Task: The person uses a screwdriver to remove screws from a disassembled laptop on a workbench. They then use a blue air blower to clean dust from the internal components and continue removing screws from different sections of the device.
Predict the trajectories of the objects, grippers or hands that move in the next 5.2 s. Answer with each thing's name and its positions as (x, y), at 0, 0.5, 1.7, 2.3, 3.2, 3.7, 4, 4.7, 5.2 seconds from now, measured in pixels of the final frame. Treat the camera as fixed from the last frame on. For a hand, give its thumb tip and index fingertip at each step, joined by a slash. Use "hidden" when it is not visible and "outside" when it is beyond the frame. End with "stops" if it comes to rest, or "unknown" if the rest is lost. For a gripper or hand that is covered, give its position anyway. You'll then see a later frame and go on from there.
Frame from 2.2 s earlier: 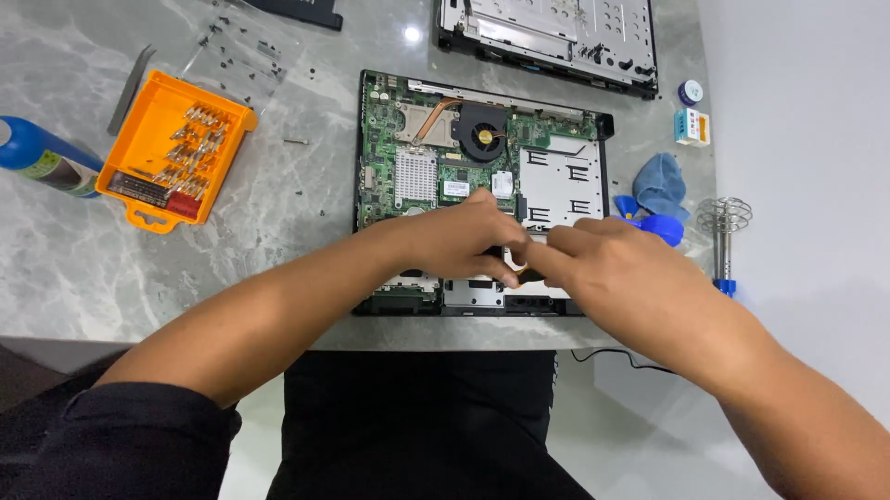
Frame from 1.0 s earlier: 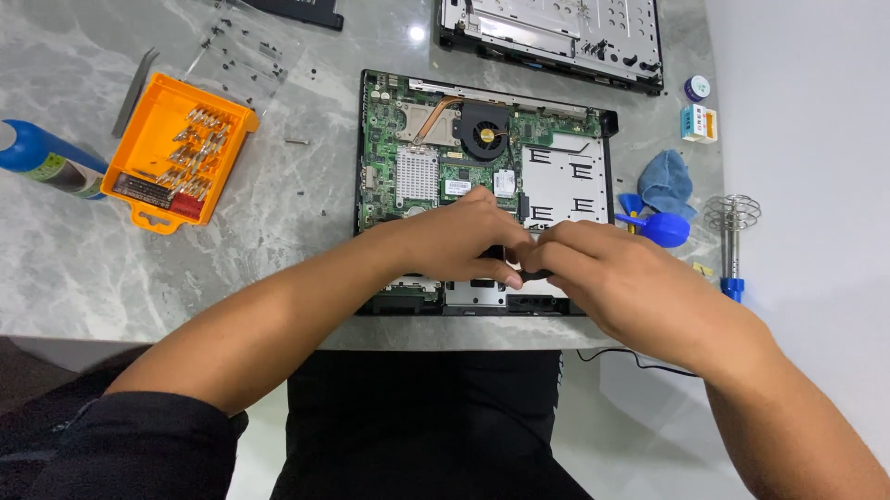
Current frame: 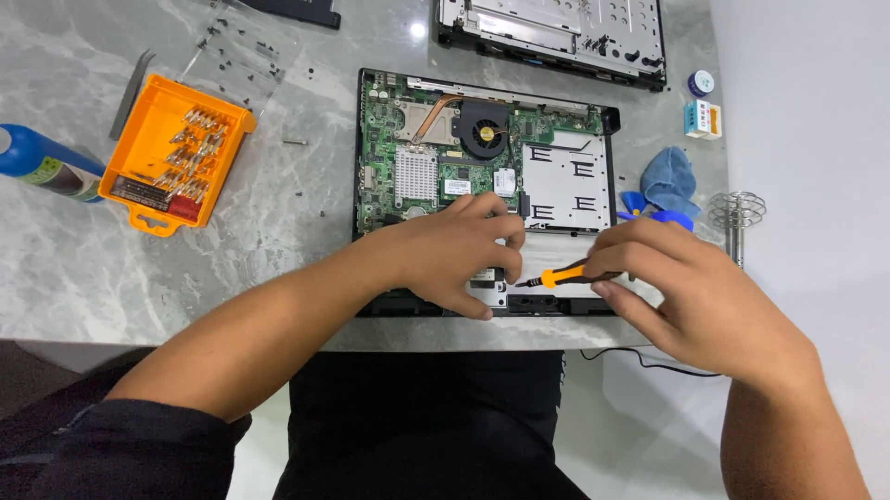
orange and black screwdriver: (567, 275) (585, 271) (583, 263) (580, 268) (614, 258) (614, 258) (614, 258) (581, 269) (580, 251)
left hand: (485, 321)/(506, 287) (478, 314)/(530, 250) (438, 309)/(513, 220) (447, 309)/(469, 199) (447, 323)/(436, 237) (450, 323)/(438, 233) (461, 317)/(460, 215) (456, 318)/(478, 217) (456, 315)/(482, 230)
right hand: (600, 287)/(589, 276) (606, 279)/(611, 252) (612, 260)/(620, 237) (579, 255)/(591, 231) (480, 310)/(458, 234) (485, 310)/(467, 226) (490, 307)/(475, 224) (588, 280)/(569, 260) (593, 253)/(576, 239)

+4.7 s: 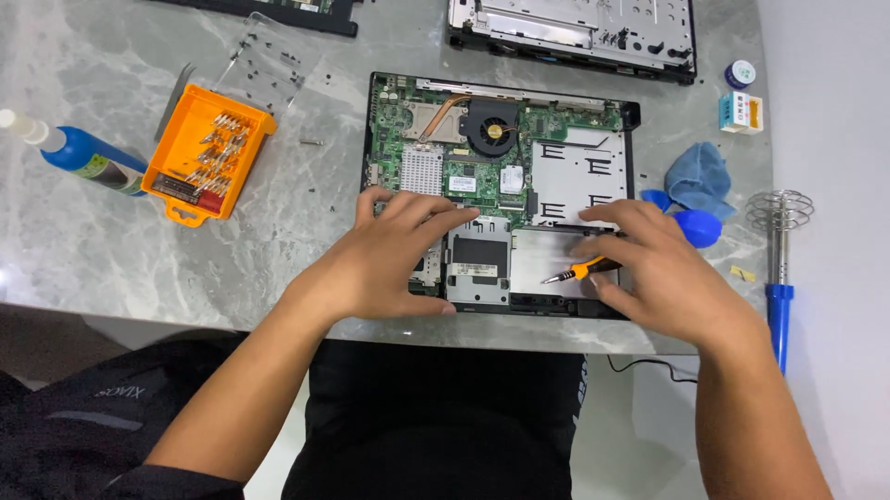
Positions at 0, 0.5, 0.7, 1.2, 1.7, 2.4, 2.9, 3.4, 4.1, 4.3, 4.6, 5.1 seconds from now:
orange and black screwdriver: (584, 269) (579, 250) (561, 265) (543, 271) (537, 267) (521, 275) stops
left hand: (452, 315)/(475, 214) (452, 312)/(480, 228) (455, 310)/(484, 223) (460, 311)/(488, 250) (458, 310)/(484, 265) stops
right hand: (595, 282)/(574, 261) (596, 253)/(578, 238) (569, 280)/(550, 257) (530, 298)/(545, 255) (521, 290)/(535, 253) (521, 284)/(534, 261) (536, 282)/(547, 264) (528, 289)/(565, 273) (526, 288)/(547, 264) (546, 283)/(546, 257) (529, 280)/(541, 259) (525, 277)/(544, 258)

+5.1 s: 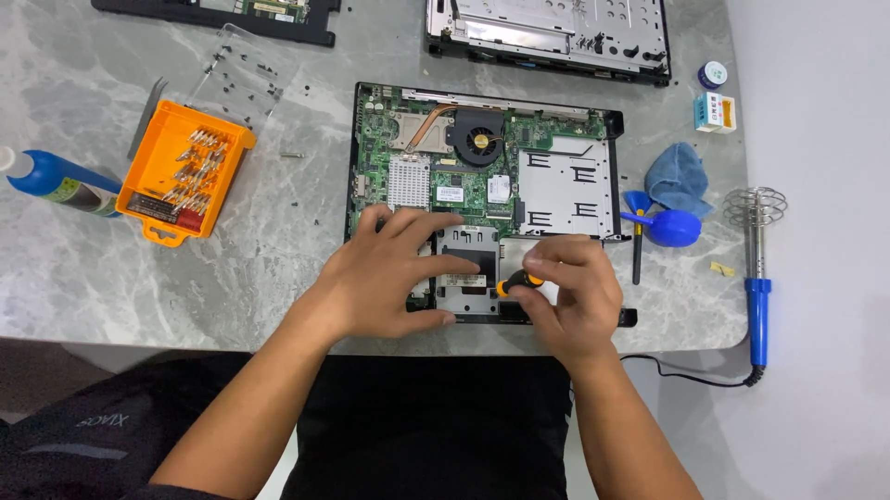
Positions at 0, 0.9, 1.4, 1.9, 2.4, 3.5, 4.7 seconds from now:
left hand: (451, 318)/(476, 272) (482, 323)/(515, 235) (483, 321)/(513, 234) (480, 322)/(508, 235) stops
right hand: (515, 285)/(533, 265) (523, 283)/(533, 256) (517, 291)/(513, 254) (512, 279)/(526, 252) (520, 278)/(519, 245) (520, 281)/(539, 250) (539, 284)/(521, 254)

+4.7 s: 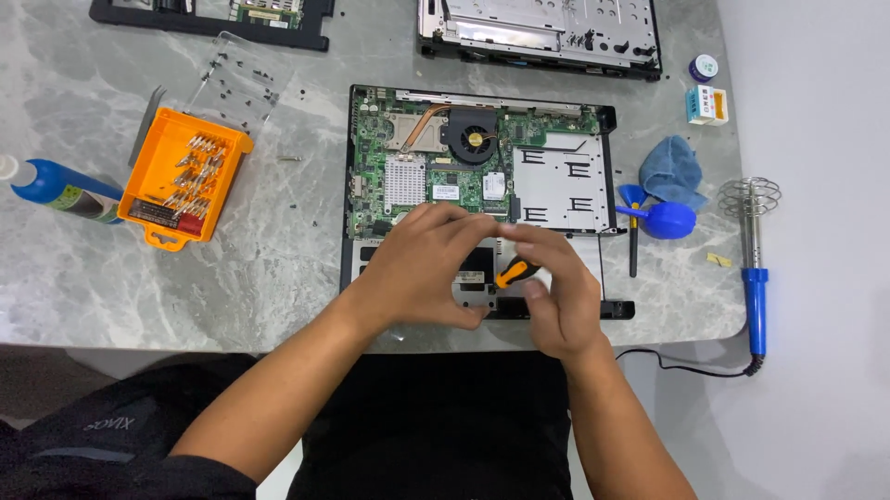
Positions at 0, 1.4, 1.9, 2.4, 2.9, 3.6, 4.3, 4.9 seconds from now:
orange and black screwdriver: (516, 272) (525, 274) (517, 272) (518, 271) (516, 268) (510, 277) (587, 249) (601, 253)
left hand: (480, 315)/(501, 230) (480, 315)/(495, 239) (483, 317)/(494, 240) (482, 316)/(491, 241) (483, 312)/(482, 265) (481, 314)/(489, 246) (481, 315)/(498, 236) (476, 311)/(499, 234)
right hand: (534, 276)/(515, 247) (531, 272)/(539, 247) (521, 273)/(525, 251) (522, 275)/(527, 253) (513, 268)/(526, 248) (504, 281)/(511, 242) (608, 254)/(637, 215) (622, 230)/(634, 199)

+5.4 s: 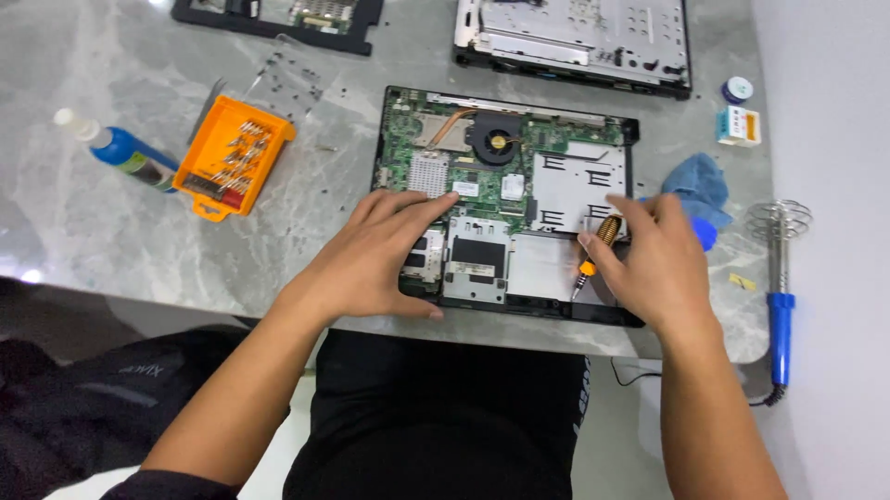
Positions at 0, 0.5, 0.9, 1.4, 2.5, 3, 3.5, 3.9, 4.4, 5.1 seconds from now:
orange and black screwdriver: (597, 251) (598, 245) (598, 245) (598, 245) (598, 245) (604, 241) (690, 202) (706, 222) (721, 240) (721, 240)
blue rubber air blower: (702, 233) (702, 233) (702, 233) (702, 233) (690, 234) (626, 270) (663, 244) (715, 240) (603, 326) (680, 217)
laptop base with green motherboard: (501, 203) (501, 203) (501, 203) (501, 203) (501, 203) (501, 203) (495, 211) (496, 211) (493, 212) (517, 223)
left hand: (436, 321)/(454, 194) (437, 301)/(448, 202) (430, 290)/(454, 210) (433, 289)/(450, 208) (448, 307)/(464, 217) (449, 310)/(459, 220) (467, 131)/(471, 108) (526, 121)/(500, 122) (540, 121)/(520, 111) (491, 112)/(480, 122)
right hand: (589, 241)/(611, 200) (475, 319)/(464, 210) (472, 311)/(463, 221) (477, 303)/(462, 213) (683, 254)/(698, 209) (602, 280)/(619, 244) (643, 252)/(665, 221) (716, 238)/(720, 219) (604, 327)/(595, 308) (663, 207)/(675, 212)

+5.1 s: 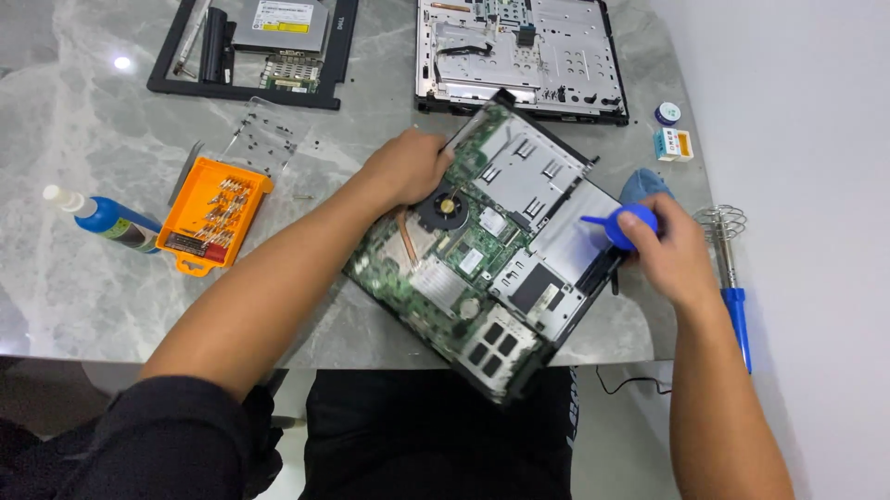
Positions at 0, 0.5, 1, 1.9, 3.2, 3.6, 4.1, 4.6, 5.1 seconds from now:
blue rubber air blower: (630, 225) (566, 184) (535, 162) (605, 312) (570, 313) (567, 308) (602, 301) (640, 262) (604, 273)
laptop base with green motherboard: (487, 246) (458, 257) (459, 252) (453, 249) stops
metal drive bracket with black patch: (538, 293) (538, 293) (538, 293) (522, 230) (522, 248) stops
left hand: (451, 148)/(443, 157) (377, 199)/(365, 201) (367, 210)/(346, 220) (486, 277)/(506, 220) (495, 272)/(510, 229) (495, 273)/(512, 228) (482, 277)/(519, 212) (483, 282)/(519, 204) (489, 284)/(508, 245)
right hand: (614, 218)/(626, 221) (550, 170)/(565, 176) (521, 158)/(532, 157) (582, 320)/(630, 297) (556, 309)/(582, 297) (551, 303)/(574, 303) (586, 304)/(620, 284) (618, 260)/(644, 232) (621, 232)/(629, 217)

